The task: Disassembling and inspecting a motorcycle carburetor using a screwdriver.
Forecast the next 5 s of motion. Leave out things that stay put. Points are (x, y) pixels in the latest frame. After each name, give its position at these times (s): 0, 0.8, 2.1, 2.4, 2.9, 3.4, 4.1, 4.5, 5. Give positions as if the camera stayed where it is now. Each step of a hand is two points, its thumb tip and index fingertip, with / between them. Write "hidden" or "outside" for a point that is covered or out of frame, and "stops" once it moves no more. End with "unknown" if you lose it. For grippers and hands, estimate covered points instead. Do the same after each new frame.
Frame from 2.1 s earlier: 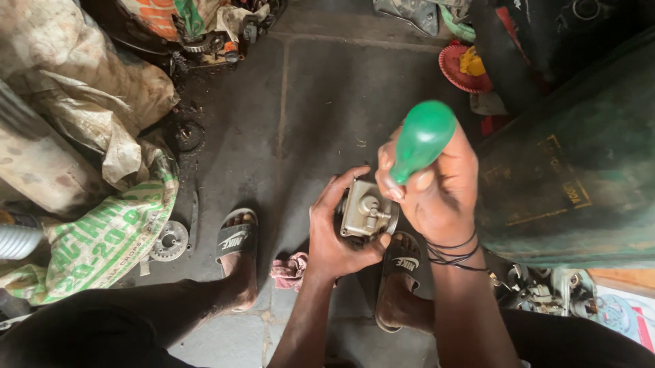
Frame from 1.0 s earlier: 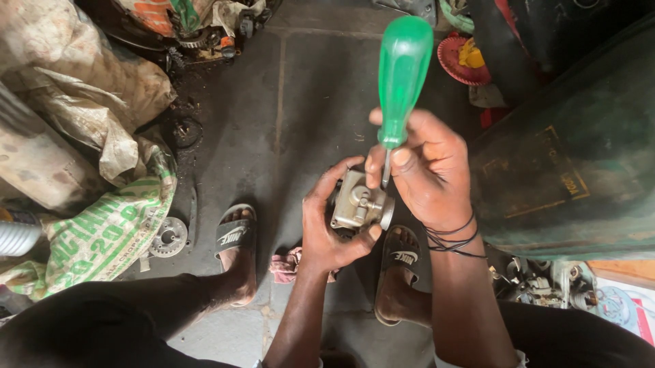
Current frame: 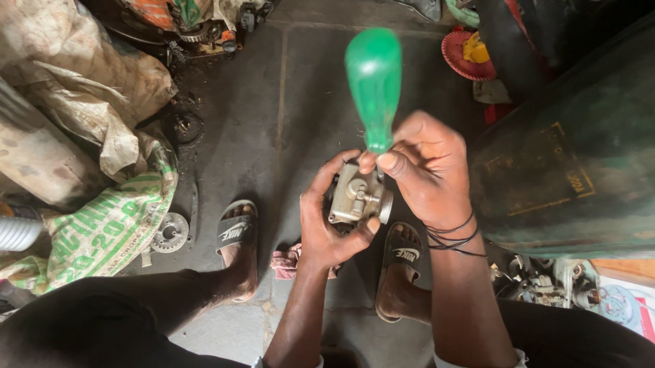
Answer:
green-handled screwdriver: (378, 118) (368, 114) (378, 116) (405, 92) (404, 90) (401, 94) (401, 91) (401, 87) (354, 104)
right hand: (380, 156)/(391, 148) (370, 159)/(376, 150) (373, 160)/(375, 155) (390, 152)/(387, 143) (393, 146)/(386, 142) (386, 149)/(392, 134) (383, 147)/(386, 133) (388, 145)/(387, 139) (368, 159)/(377, 139)

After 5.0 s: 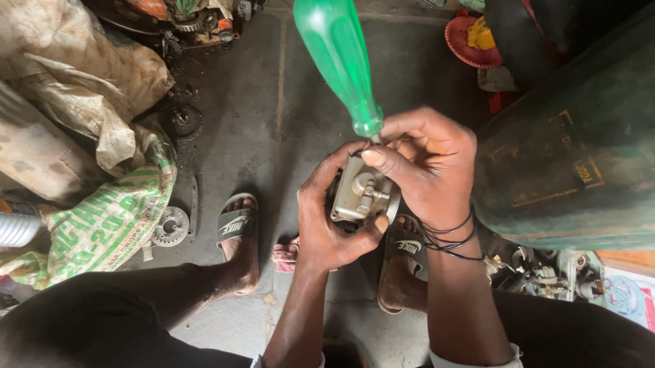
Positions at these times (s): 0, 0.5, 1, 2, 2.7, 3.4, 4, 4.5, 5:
green-handled screwdriver: (355, 92) (409, 71) (453, 68) (427, 81) (423, 84) (421, 72) (393, 82) (422, 80) (390, 82)
metal motorcycle carburetor: (363, 191) (357, 188) (356, 189) (354, 187) (355, 187) (358, 190) (352, 197) stops
left hand: (382, 215)/(362, 147) (377, 215)/(354, 142) (374, 217)/(353, 141) (372, 215)/(351, 140) (373, 214)/(352, 142) (379, 217)/(355, 141) (343, 212)/(344, 152) (316, 202)/(340, 152) (319, 200)/(343, 154)
right hand: (369, 150)/(380, 129) (412, 131)/(397, 131) (412, 134)/(423, 119) (400, 140)/(401, 127) (391, 145)/(398, 131) (403, 133)/(399, 127) (383, 143)/(387, 131) (392, 147)/(391, 128) (379, 144)/(387, 133)

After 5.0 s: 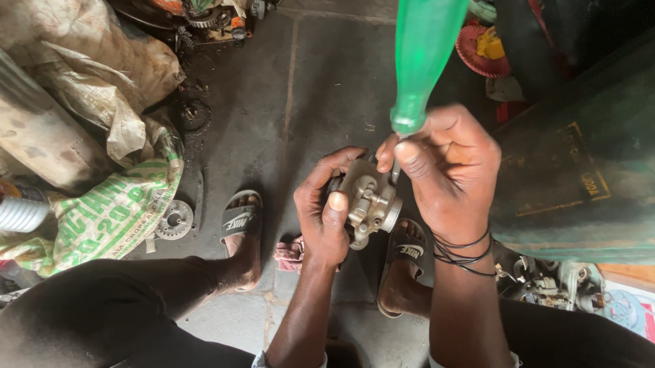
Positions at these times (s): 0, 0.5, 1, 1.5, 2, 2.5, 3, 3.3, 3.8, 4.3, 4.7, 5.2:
green-handled screwdriver: (414, 87) (433, 84) (426, 90) (416, 90) (414, 111) (399, 109) (410, 110) (434, 100) (452, 119) (419, 128) (416, 133) (412, 128)
metal motorcycle carburetor: (366, 198) (365, 197) (365, 197) (367, 194) (368, 199) (365, 198) (362, 200) (363, 203) (353, 199) stops
left hand: (339, 199)/(359, 156) (339, 197)/(358, 154) (342, 195)/(358, 155) (346, 188)/(358, 155) (353, 179)/(356, 159) (350, 178)/(354, 158) (346, 181)/(352, 161) (346, 185)/(354, 163) (335, 182)/(344, 157) (330, 179)/(340, 157) (331, 178)/(339, 157) (340, 178)/(343, 156)
right hand: (401, 147)/(408, 137) (404, 147)/(408, 133) (398, 143)/(409, 135) (392, 145)/(402, 132) (386, 154)/(388, 146) (383, 151)/(377, 143) (394, 152)/(389, 141) (409, 149)/(405, 137) (413, 179)/(419, 157) (386, 185)/(391, 166) (383, 188)/(386, 167) (383, 185)/(406, 160)

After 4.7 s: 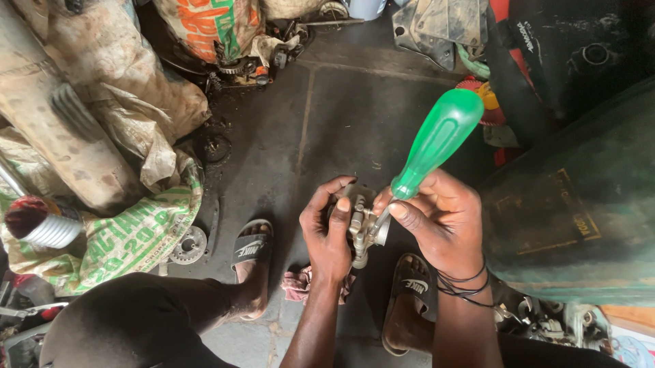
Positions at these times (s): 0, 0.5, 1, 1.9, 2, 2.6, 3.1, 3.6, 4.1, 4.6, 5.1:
green-handled screwdriver: (421, 163) (418, 158) (455, 188) (479, 206) (481, 206) (494, 226) (491, 228) (478, 214) (469, 203) (480, 196) (485, 191)
metal motorcycle carburetor: (361, 220) (364, 219) (378, 222) (391, 231) (395, 233) (405, 240) (404, 242) (401, 236) (396, 233) (398, 228) (400, 228)
left hand: (347, 199)/(352, 182) (355, 200)/(356, 181) (376, 212)/(371, 189) (378, 223)/(380, 199) (381, 225)/(385, 202) (391, 227)/(398, 206) (392, 230)/(400, 208) (387, 224)/(394, 203) (384, 220)/(388, 199) (386, 215)/(384, 198) (390, 211)/(385, 195)
right hand: (393, 208)/(396, 190) (393, 205)/(413, 184) (456, 210)/(452, 161) (526, 199)/(492, 183) (536, 201)/(495, 186) (577, 228)/(497, 192) (587, 217)/(502, 181) (557, 211)/(473, 191) (538, 211)/(457, 183) (538, 197)/(471, 170) (566, 185)/(496, 151)

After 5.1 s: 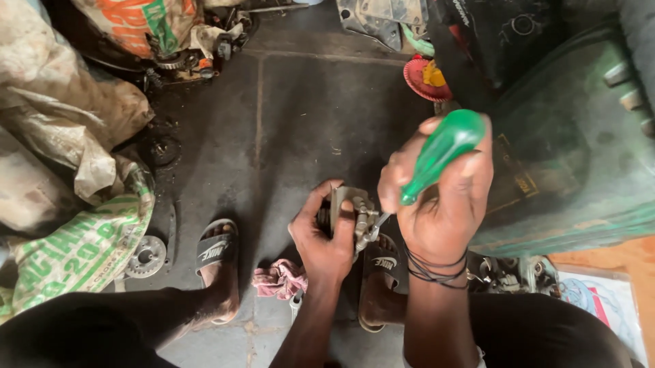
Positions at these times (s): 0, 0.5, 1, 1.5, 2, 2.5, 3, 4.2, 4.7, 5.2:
green-handled screwdriver: (427, 171) (431, 164) (413, 167) (398, 155) (397, 154) (398, 149) (395, 147) (383, 147) (388, 150) (376, 157)
right hand: (500, 155)/(434, 127) (506, 154)/(429, 136) (466, 155)/(405, 147) (430, 156)/(377, 131) (430, 159)/(377, 137) (413, 163)/(375, 128) (417, 157)/(384, 131) (393, 164)/(380, 143) (400, 157)/(380, 138) (399, 166)/(378, 126)

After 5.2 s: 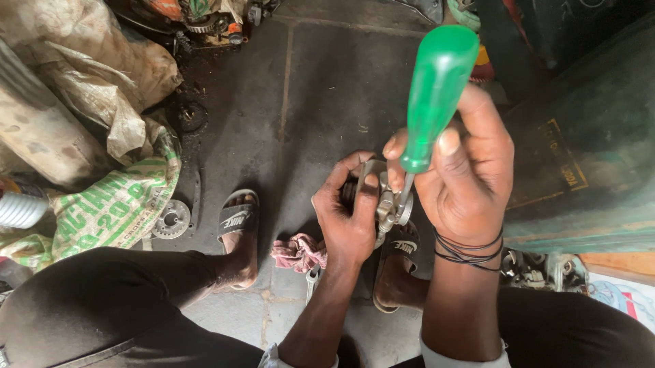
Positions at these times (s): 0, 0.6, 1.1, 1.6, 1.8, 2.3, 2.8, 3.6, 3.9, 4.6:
green-handled screwdriver: (425, 128) (424, 125) (429, 121) (428, 121) (427, 122) (423, 118) (426, 115) (413, 118) (405, 131) (433, 116)
metal motorcycle carburetor: (384, 199) (381, 199) (379, 196) (378, 197) (378, 197) (376, 195) (371, 189) stops
left hand: (372, 177)/(373, 160) (368, 176)/(369, 159) (365, 175)/(368, 158) (363, 175)/(366, 158) (364, 176)/(365, 157) (361, 174)/(363, 155) (355, 171)/(357, 152) (353, 171)/(355, 151) stops
right hand: (452, 138)/(429, 94) (449, 144)/(424, 109) (440, 151)/(425, 122) (441, 147)/(426, 114) (446, 139)/(413, 116) (439, 152)/(424, 109) (433, 153)/(404, 127) (392, 181)/(388, 122) (401, 177)/(403, 117) (415, 161)/(404, 127)

